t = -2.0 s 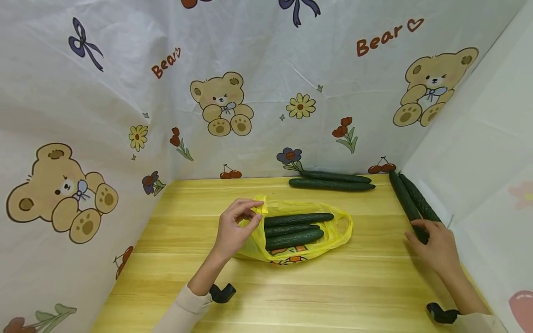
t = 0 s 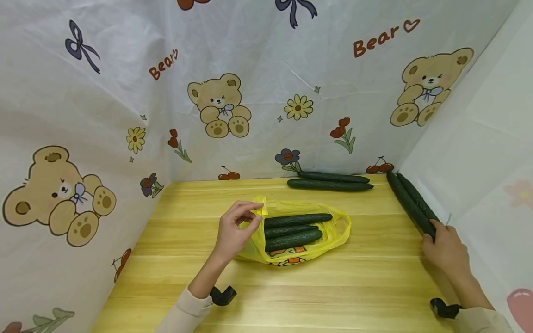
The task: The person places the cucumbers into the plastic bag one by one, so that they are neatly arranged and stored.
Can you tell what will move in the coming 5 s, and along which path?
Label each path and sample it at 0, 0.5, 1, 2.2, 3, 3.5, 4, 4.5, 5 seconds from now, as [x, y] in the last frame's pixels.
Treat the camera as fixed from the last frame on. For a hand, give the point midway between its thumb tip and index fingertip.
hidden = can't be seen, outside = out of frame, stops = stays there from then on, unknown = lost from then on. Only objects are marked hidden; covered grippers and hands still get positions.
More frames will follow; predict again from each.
dark green cucumber: [411, 204] [411, 204] [410, 203] [410, 201] [420, 200] [421, 198] [421, 202] [418, 205] [411, 208]
left hand: [265, 213] [262, 214] [257, 211] [264, 206] [262, 197] stops
right hand: [436, 227] [437, 223] [435, 222] [435, 219] [448, 211] [452, 213] [456, 214] [452, 216] [438, 217]

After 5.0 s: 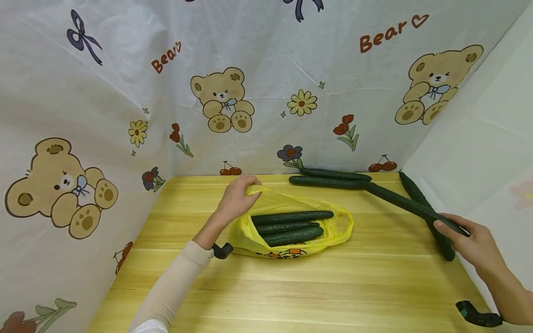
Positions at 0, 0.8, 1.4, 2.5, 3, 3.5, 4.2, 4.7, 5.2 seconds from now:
dark green cucumber: [414, 207] [394, 210] [374, 211] [320, 213] [294, 209] [279, 213] [278, 217] [284, 220] [287, 219]
right hand: [441, 216] [424, 220] [406, 219] [348, 216] [320, 208] [302, 207] [299, 212] [305, 214] [314, 214]

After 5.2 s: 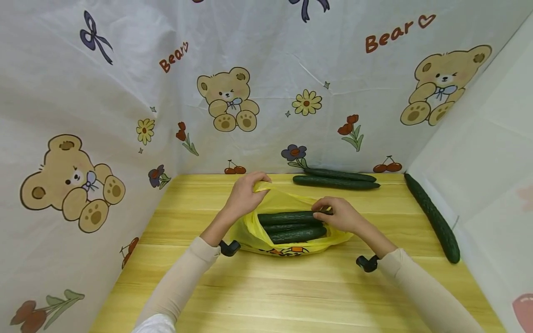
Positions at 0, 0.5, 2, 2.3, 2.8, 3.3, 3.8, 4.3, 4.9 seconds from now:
right hand: [317, 213] [360, 215] [446, 223] [444, 224] [443, 226] [452, 220] stops

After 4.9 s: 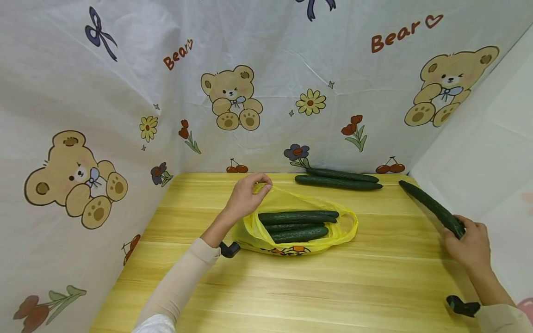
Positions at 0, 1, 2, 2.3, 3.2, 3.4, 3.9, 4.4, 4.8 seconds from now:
bumpy dark green cucumber: [441, 212] [435, 209] [426, 208] [421, 210] [399, 213] [394, 215] [385, 217] [378, 218] [369, 220]
right hand: [459, 223] [455, 223] [449, 223] [441, 223] [422, 223] [418, 225] [409, 225] [402, 226] [392, 228]

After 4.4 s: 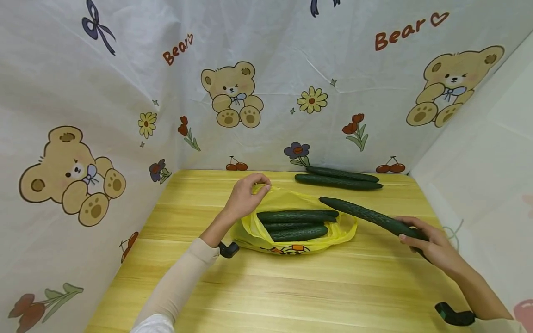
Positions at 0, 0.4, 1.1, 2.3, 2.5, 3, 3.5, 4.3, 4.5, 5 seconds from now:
bumpy dark green cucumber: [379, 218] [370, 221] [348, 217] [301, 209] [294, 209] [289, 209] [287, 208] [292, 206] stops
right hand: [402, 227] [392, 228] [370, 223] [326, 207] [318, 206] [307, 205] [316, 204] [334, 201] [339, 201] [349, 198]

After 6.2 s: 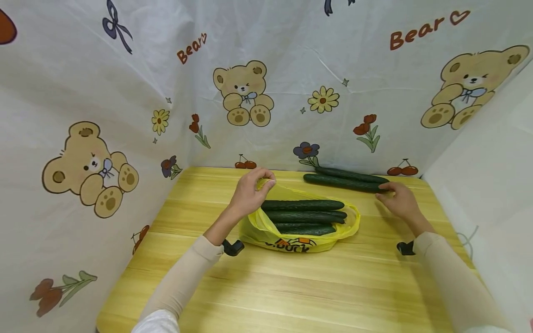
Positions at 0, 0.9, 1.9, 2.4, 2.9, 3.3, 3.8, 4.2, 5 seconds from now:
straight dark green cucumber: [348, 184] [348, 183] [346, 190] [346, 189] [345, 186] [350, 187] [363, 186] [366, 191] [329, 213]
right hand: [382, 191] [382, 187] [374, 193] [375, 192] [374, 189] [379, 190] [396, 191] [402, 197] [370, 213]

